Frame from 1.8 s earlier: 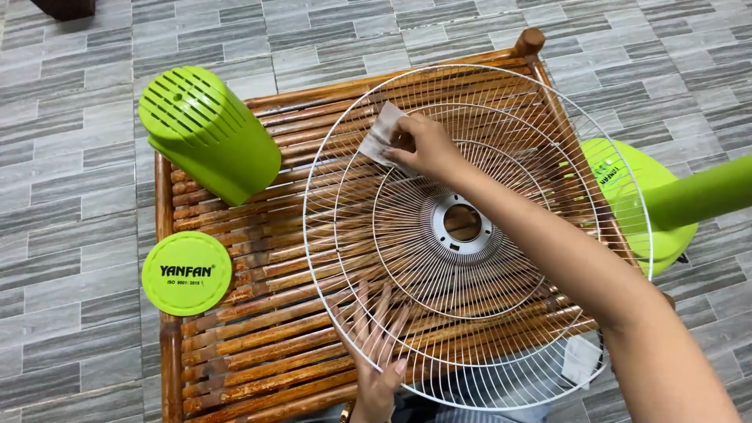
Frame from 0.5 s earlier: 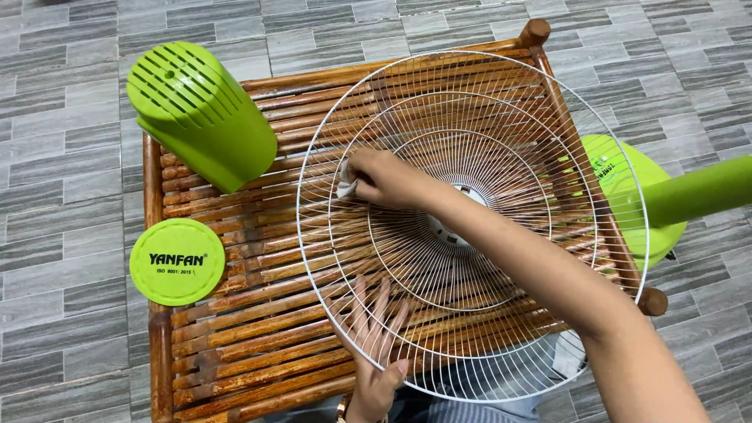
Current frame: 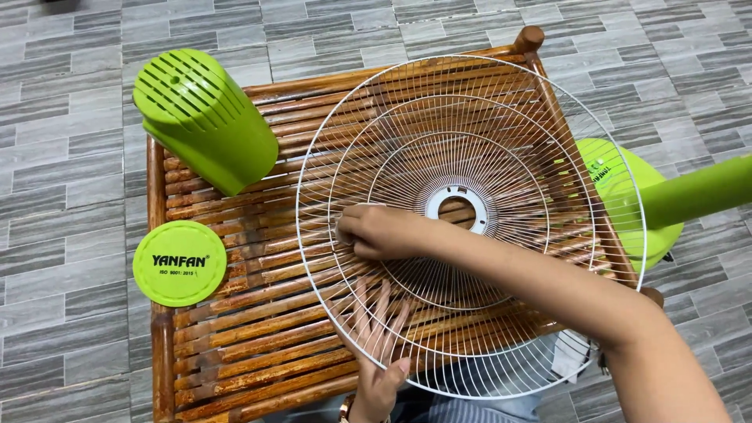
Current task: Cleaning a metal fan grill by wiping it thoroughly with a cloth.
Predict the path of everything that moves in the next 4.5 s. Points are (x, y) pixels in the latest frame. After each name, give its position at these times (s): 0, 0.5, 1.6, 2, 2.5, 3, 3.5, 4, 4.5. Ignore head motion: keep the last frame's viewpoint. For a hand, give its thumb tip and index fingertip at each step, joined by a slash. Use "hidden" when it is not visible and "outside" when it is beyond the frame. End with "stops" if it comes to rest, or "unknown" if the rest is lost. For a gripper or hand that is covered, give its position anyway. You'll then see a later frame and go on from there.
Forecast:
white wire fan grill: (457, 214) (453, 211) (434, 144) outside outside (448, 99) (445, 183) (444, 188) (451, 189)
small white cleaning cloth: (342, 233) (350, 254) (655, 271) (623, 282) (626, 282) (638, 274) (642, 209) (549, 187) (405, 107)
left hand: (404, 363)/(339, 315) (417, 360)/(338, 317) (302, 210)/(303, 174) (228, 111)/(203, 39) (208, 112)/(164, 16) (306, 216)/(287, 160) (353, 303)/(328, 254) (360, 320)/(313, 298) (383, 325)/(331, 288)
right hand: (358, 240)/(349, 236) (368, 272)/(360, 268) (671, 288)/(674, 276) (642, 291)/(642, 281) (643, 293)/(644, 284) (662, 279)/(662, 268) (657, 227)/(661, 211) (564, 198)/(559, 189) (418, 93)/(422, 106)

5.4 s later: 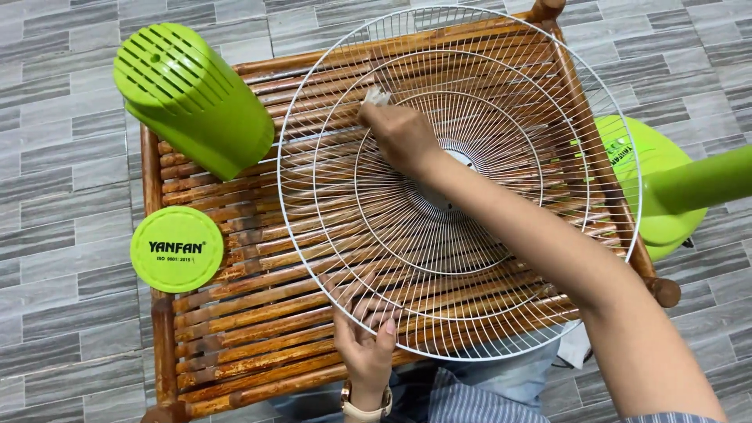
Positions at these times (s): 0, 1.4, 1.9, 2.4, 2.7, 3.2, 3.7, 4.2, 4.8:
white wire fan grill: (449, 179) (443, 183) (427, 179) (423, 179) (422, 179) (426, 180) stops
small white cleaning cloth: (376, 98) (406, 70) (389, 63) (331, 104) (317, 125) (315, 150) (390, 86) (375, 58) (382, 55)
right hand: (369, 108)/(368, 119) (404, 73)/(410, 66) (394, 72)/(394, 58) (345, 111)/(337, 94) (334, 137)/(328, 131) (343, 156)/(332, 156) (409, 75)/(404, 69) (370, 75)/(378, 63) (395, 59)/(389, 54)

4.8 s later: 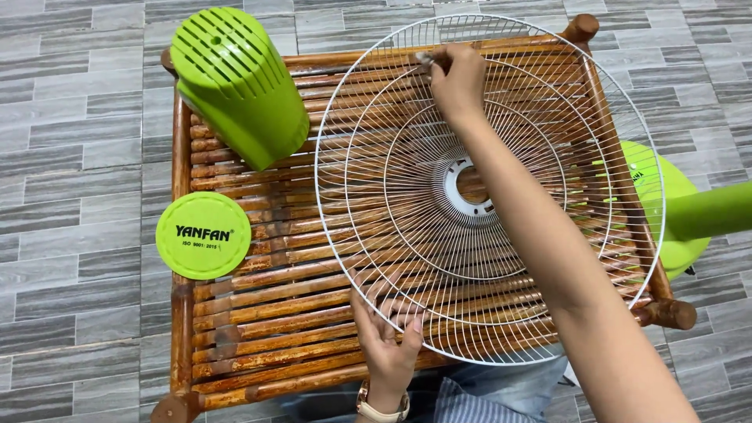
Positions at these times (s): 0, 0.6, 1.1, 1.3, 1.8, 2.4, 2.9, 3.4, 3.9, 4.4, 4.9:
white wire fan grill: (475, 184) (473, 185) (470, 184) (471, 182) (470, 183) (473, 185) (474, 182) (486, 183) (491, 183) (521, 192) (521, 192)
small white cleaning cloth: (424, 60) (414, 70) (357, 115) (353, 132) (347, 179) (361, 226) (378, 259) (429, 296) (476, 306) (523, 291) (499, 292)
left hand: (415, 322)/(356, 274) (418, 320)/(358, 273) (415, 321)/(354, 274) (417, 322)/(358, 274) (421, 324)/(357, 279) (431, 329)/(368, 287) (456, 333)/(366, 287) (436, 326)/(374, 292) (433, 318)/(374, 288) (465, 328)/(449, 304) (477, 301)/(464, 296)
right hand: (436, 65)/(431, 60) (434, 72)/(422, 67) (365, 124)/(359, 117) (366, 140)/(363, 148) (362, 183)/(363, 191) (375, 238)/(385, 244) (401, 276)/(413, 277) (457, 316)/(465, 314) (506, 326)/(516, 321) (551, 284)/(572, 267) (522, 321)/(546, 289)

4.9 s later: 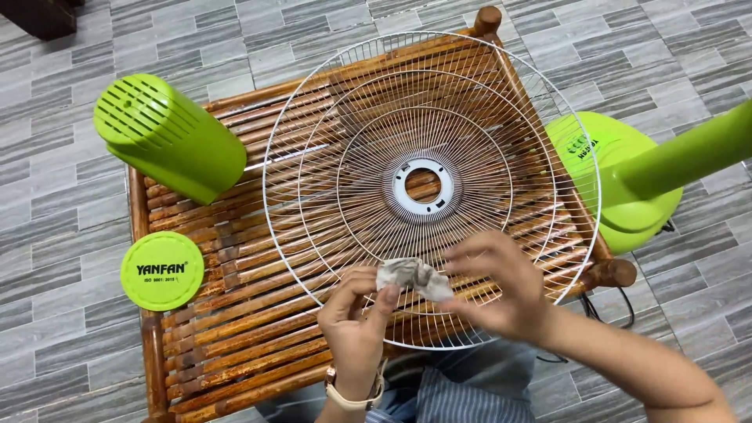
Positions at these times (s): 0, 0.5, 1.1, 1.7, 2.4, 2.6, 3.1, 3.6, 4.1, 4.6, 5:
small white cleaning cloth: (414, 278) (420, 287) (426, 283) (428, 299) (436, 347) (458, 235) (413, 69) (392, 87) (322, 201) (411, 70) (403, 70)
left hand: (398, 290)/(388, 288) (393, 307)/(383, 300) (411, 309)/(402, 305) (446, 346)/(449, 344) (427, 351)/(405, 334) (371, 308)/(352, 305) (366, 305)/(313, 270) (381, 325)/(320, 271) (381, 322)/(325, 281) (384, 321)/(325, 279) (386, 323)/(330, 276)
right hand: (436, 302)/(449, 269) (459, 271)/(459, 271) (437, 305)/(441, 256) (443, 304)/(436, 297) (448, 348)/(442, 338) (471, 222)/(474, 226) (433, 66)/(430, 76) (386, 101)/(382, 90) (343, 214)/(313, 207) (434, 68)/(418, 55) (404, 89)/(393, 75)

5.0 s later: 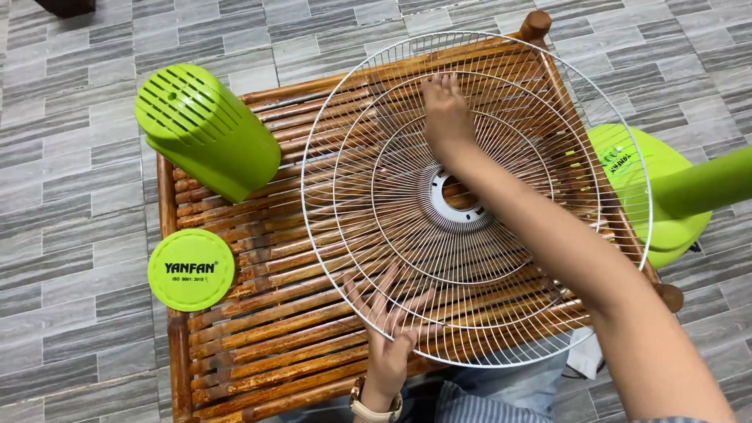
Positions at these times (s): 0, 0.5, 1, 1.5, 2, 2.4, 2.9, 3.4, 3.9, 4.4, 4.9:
small white cleaning cloth: (439, 78) (466, 61) (448, 83) (451, 81) (359, 155) (353, 244) (424, 299) (484, 270) (459, 237) (450, 234) (477, 90)
right hand: (439, 97)/(427, 82) (473, 62)/(477, 59) (436, 99)/(456, 69) (451, 96)/(448, 79) (351, 172)/(349, 170) (364, 278)/(355, 265) (462, 333)/(442, 330) (515, 243)/(497, 250) (457, 227)/(471, 215) (452, 239)/(437, 228) (486, 73)/(490, 67)

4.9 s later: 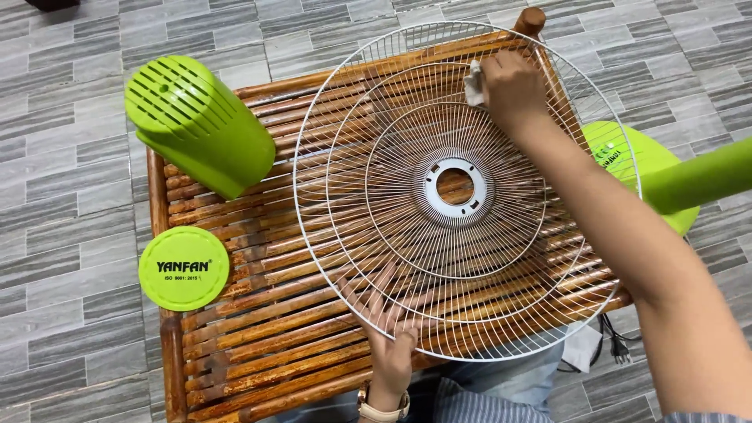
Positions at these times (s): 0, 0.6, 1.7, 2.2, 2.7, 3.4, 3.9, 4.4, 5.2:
white wire fan grill: (455, 187) (453, 185) (446, 188) (444, 190) (457, 192) (451, 196) (448, 199) (445, 201) (452, 195)
small white cleaning cloth: (475, 85) (464, 86) hidden hidden (443, 293) (533, 267) (602, 132) (427, 94) (505, 137)
left hand: (409, 333)/(351, 288) (411, 334)/(352, 289) (407, 340)/(347, 290) (402, 337)/(337, 288) (401, 339)/(340, 289) (389, 337)/(329, 293) unknown
right hand: (484, 67)/(488, 62) (475, 88)/(472, 82) (352, 158)/(350, 159) (391, 271)/(382, 267) (460, 310)/(448, 298) (557, 267)/(555, 263) (610, 135)/(616, 118) (429, 118)/(423, 115) (524, 136)/(517, 136)

